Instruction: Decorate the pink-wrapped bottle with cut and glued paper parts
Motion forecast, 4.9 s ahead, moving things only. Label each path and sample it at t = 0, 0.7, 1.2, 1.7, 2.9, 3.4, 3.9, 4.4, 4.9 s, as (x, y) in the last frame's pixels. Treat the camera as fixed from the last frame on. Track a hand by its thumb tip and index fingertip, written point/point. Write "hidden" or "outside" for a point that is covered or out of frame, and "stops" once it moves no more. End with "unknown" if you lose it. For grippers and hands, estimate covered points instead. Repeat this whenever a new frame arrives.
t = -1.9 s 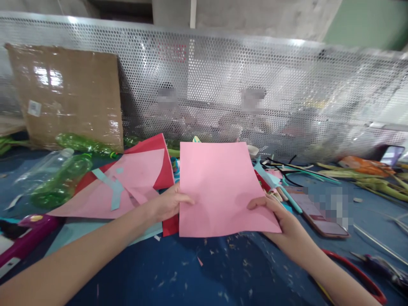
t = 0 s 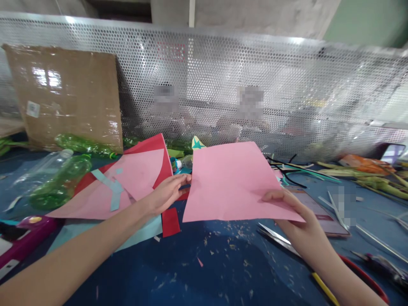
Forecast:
pink rectangular paper sheet: (233, 183) (224, 187) (196, 218) (195, 243) (196, 215) (205, 221) (215, 228) (213, 217) (213, 215)
left hand: (191, 175)/(189, 182) (183, 161)/(181, 164) (170, 174)/(174, 171) (174, 199)/(182, 190) (176, 175)/(185, 175) (206, 263)/(197, 252) (189, 303)/(185, 286) (188, 241)/(196, 233) (189, 237)/(202, 237)
right hand: (269, 208)/(264, 205) (263, 215)/(258, 210) (236, 284)/(222, 277) outside (242, 249)/(237, 248) unknown

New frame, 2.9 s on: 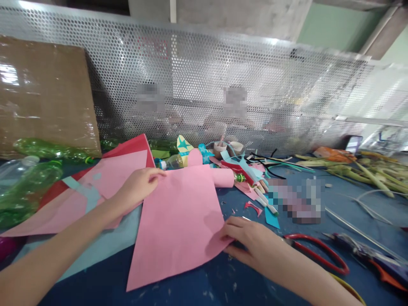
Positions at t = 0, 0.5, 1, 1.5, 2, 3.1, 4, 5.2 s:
pink rectangular paper sheet: (180, 218) (188, 223) (198, 229) (198, 217) (197, 215) (198, 216) (195, 214) (194, 215)
left hand: (159, 178)/(168, 177) (188, 266)/(180, 257) outside/(167, 294) (170, 246)/(180, 236) (172, 241)/(186, 239) (159, 251)/(188, 237) (170, 249)/(195, 249) (174, 255)/(193, 240)

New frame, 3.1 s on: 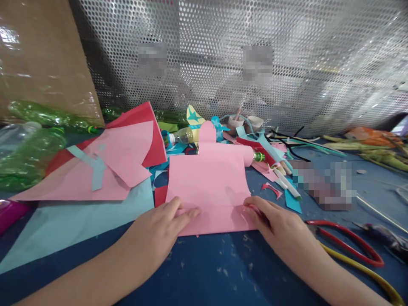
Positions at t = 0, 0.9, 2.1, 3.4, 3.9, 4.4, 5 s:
left hand: (167, 225)/(197, 213) (180, 227)/(206, 227) (183, 233)/(205, 219) (174, 212)/(183, 200) (175, 213)/(183, 203) (182, 248)/(207, 238) (198, 255)/(207, 239)
right hand: (252, 210)/(244, 209) (248, 210)/(244, 211) (238, 228)/(243, 218) (252, 213)/(251, 218) (249, 212)/(248, 218) (249, 212)/(247, 221) (238, 245)/(224, 234)

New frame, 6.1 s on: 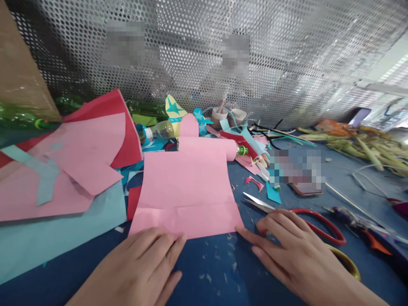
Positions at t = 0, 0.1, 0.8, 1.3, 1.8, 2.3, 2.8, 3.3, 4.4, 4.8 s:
pink rectangular paper sheet: (186, 193) (186, 193) (187, 196) (189, 200) (217, 151) (228, 92) (230, 135) (215, 128) (260, 145) (259, 156)
left hand: (177, 264)/(188, 242) (176, 264)/(186, 243) (133, 237)/(109, 270) (154, 226)/(145, 192) (162, 206)/(144, 162) (208, 155)/(211, 152) (233, 191)/(224, 179) (226, 186)/(216, 178) (229, 183)/(224, 176) (224, 191)/(236, 171)
right hand: (256, 244)/(238, 232) (258, 243)/(240, 229) (259, 249)/(243, 231) (230, 207)/(232, 193) (288, 174)/(281, 156) (284, 152)/(247, 152) (233, 186)/(226, 190) (302, 141)/(285, 151) (252, 174)/(244, 178) (255, 171)/(246, 175)

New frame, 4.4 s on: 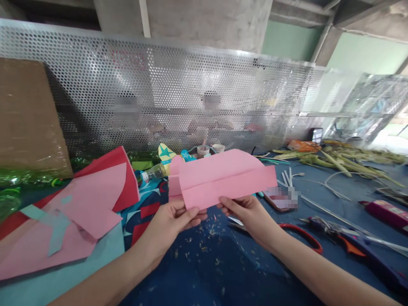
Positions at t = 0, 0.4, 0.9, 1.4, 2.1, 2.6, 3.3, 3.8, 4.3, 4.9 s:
pink rectangular paper sheet: (223, 177) (224, 185) (219, 187) (208, 184) (202, 177) (204, 208) (203, 192) (207, 197) (206, 196) (208, 199)
left hand: (205, 208)/(205, 203) (202, 215)/(210, 198) (207, 213)/(207, 219) (208, 211)/(208, 218) (207, 220)/(202, 203) (192, 219)/(205, 200) (189, 201)/(194, 196) (189, 195)/(194, 186) stops
right hand: (220, 198)/(219, 203) (223, 196)/(222, 200) (219, 204)/(219, 208) (241, 177)/(237, 184) (235, 201)/(219, 209) (239, 182)/(229, 171) (219, 161)/(210, 141) (225, 143)/(221, 149) (228, 135)/(220, 144) (227, 147)/(221, 150)

